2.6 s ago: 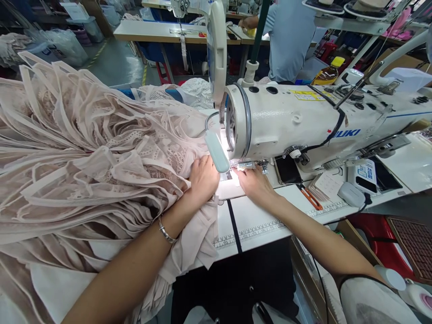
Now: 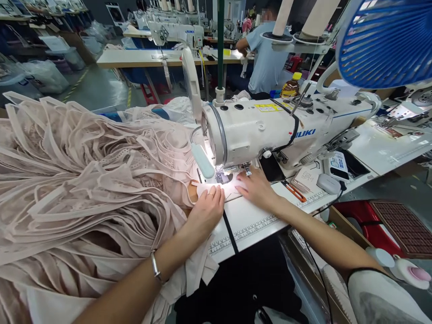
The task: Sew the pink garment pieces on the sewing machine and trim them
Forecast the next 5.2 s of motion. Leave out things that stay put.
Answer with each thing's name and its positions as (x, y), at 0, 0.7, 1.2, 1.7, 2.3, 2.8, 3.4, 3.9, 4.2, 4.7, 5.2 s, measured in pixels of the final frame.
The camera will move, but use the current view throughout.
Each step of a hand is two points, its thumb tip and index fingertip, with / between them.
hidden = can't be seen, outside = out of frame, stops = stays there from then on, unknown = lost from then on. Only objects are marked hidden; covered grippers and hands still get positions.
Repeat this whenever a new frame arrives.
left hand: (214, 200)/(222, 189) (215, 200)/(223, 189) (217, 203)/(227, 191) (217, 197)/(222, 194) (222, 196)/(228, 187) (221, 195)/(226, 185) (220, 192)/(226, 184) (216, 191)/(220, 188) (211, 187)/(214, 189) (215, 190)/(222, 188) (218, 190)/(218, 195)
right hand: (237, 187)/(236, 183) (232, 186)/(234, 190) (227, 181)/(231, 186) (228, 188)/(224, 190) (239, 183)/(222, 182) (234, 183)/(220, 180) (233, 183)/(220, 180) (234, 182)/(224, 181) (235, 186)/(223, 187) (237, 182)/(225, 184) (236, 184)/(226, 190)

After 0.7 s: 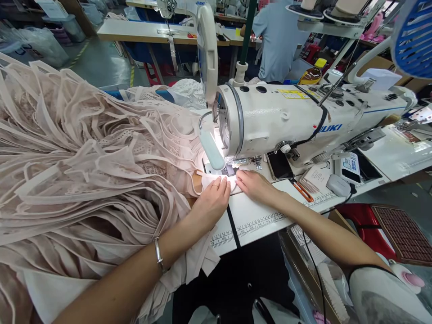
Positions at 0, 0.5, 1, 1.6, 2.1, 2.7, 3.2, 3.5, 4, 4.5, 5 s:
pink lace garment piece: (189, 178) (189, 177) (189, 177) (192, 180) (191, 178) (191, 178) (191, 177) (194, 171) stops
left hand: (219, 192)/(228, 181) (221, 196)/(231, 184) (222, 189)/(227, 186) (227, 189)/(233, 180) (225, 187)/(231, 178) (225, 185)/(231, 177) (221, 183)/(225, 181) (216, 178)/(218, 180) (220, 181)/(227, 180) (223, 182)/(222, 187) (222, 182)/(221, 188)
right hand: (237, 179)/(239, 183) (233, 173)/(236, 179) (233, 181)/(228, 182) (244, 176)/(226, 174) (239, 176)/(225, 172) (239, 176)/(225, 172) (239, 175)/(228, 173) (240, 179)/(228, 180) (242, 175)/(230, 176) (241, 177)/(231, 183) (242, 178)/(231, 183)

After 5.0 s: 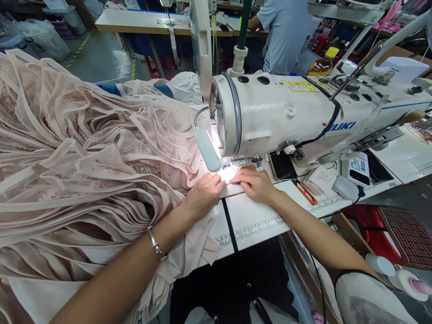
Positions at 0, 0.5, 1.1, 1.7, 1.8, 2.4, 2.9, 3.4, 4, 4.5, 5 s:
pink lace garment piece: (192, 171) (191, 170) (191, 169) (191, 170) (190, 170) (191, 170) (191, 168) (191, 165) (190, 163) (193, 164) (189, 160)
left hand: (221, 182)/(220, 189) (214, 184)/(214, 189) (214, 186)/(222, 184) (215, 182)/(226, 185) (214, 183)/(226, 185) (217, 184)/(226, 187) (213, 185)/(224, 180) (217, 182)/(221, 180) (219, 178)/(218, 179) (219, 179)/(217, 181) (219, 172)/(221, 168)
right hand: (242, 179)/(230, 184) (238, 182)/(230, 188) (239, 182)/(229, 188) (243, 179)/(230, 183) (243, 179)/(230, 182) (240, 182)/(229, 186) (239, 182)/(227, 187) (240, 181)/(227, 182) (241, 178)/(224, 174) (239, 175)/(228, 168) (242, 178)/(231, 172)

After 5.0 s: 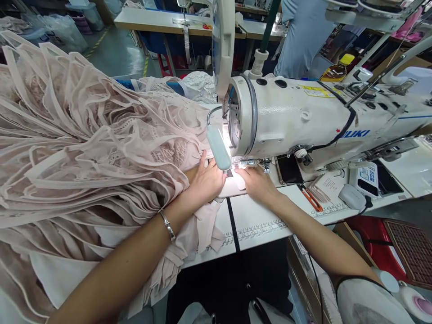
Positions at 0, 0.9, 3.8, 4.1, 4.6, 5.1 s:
pink lace garment piece: hidden hidden hidden (185, 168) (194, 184) (193, 181)
small white fabric label: hidden hidden (319, 182) (326, 181) (256, 175) (244, 179)
right hand: (247, 179)/(236, 172) (247, 178)/(232, 171) (314, 186)/(318, 183) (334, 177)/(326, 181) (266, 185)/(257, 180) (247, 181)/(249, 186)

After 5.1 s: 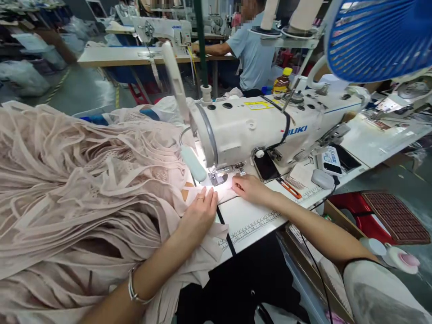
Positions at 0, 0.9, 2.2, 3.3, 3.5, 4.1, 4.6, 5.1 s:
pink lace garment piece: (180, 198) (182, 197) (179, 190) (181, 189) (181, 184) stops
left hand: (207, 204)/(217, 193) (215, 204)/(222, 191) (214, 196)/(220, 188) (213, 195)/(220, 185) (205, 190)/(209, 193) (208, 190)/(216, 188) (213, 190)/(213, 195) (207, 195)/(214, 192)
right hand: (232, 186)/(234, 190) (223, 182)/(222, 186) (230, 182)/(215, 180) (229, 183)/(215, 179) (231, 184)/(219, 184) (232, 180)/(220, 182) (231, 182)/(220, 188) (228, 189)/(219, 195)

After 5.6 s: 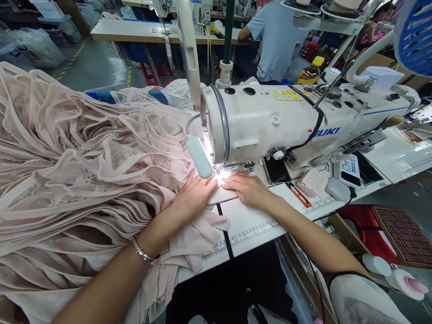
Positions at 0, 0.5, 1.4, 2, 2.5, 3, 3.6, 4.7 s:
pink lace garment piece: (184, 175) (184, 171) (184, 169) (184, 163) (182, 162) (181, 163) (179, 160) (176, 157)
pink lace garment piece: hidden hidden hidden hidden (199, 223) (199, 223) (199, 223) (203, 213)
left hand: (209, 187)/(216, 187) (213, 184)/(216, 181) (213, 180)/(213, 179) (213, 179)/(214, 175) (213, 178)/(213, 177) (213, 178)/(213, 174) (205, 172)/(203, 171) (201, 189)/(198, 195)
right hand: (235, 185)/(221, 187) (235, 185)/(220, 182) (235, 178)/(226, 175) (238, 182)/(222, 176) (234, 181)/(221, 175) (235, 180)/(221, 174) (234, 178)/(224, 178) (219, 235)/(222, 234)

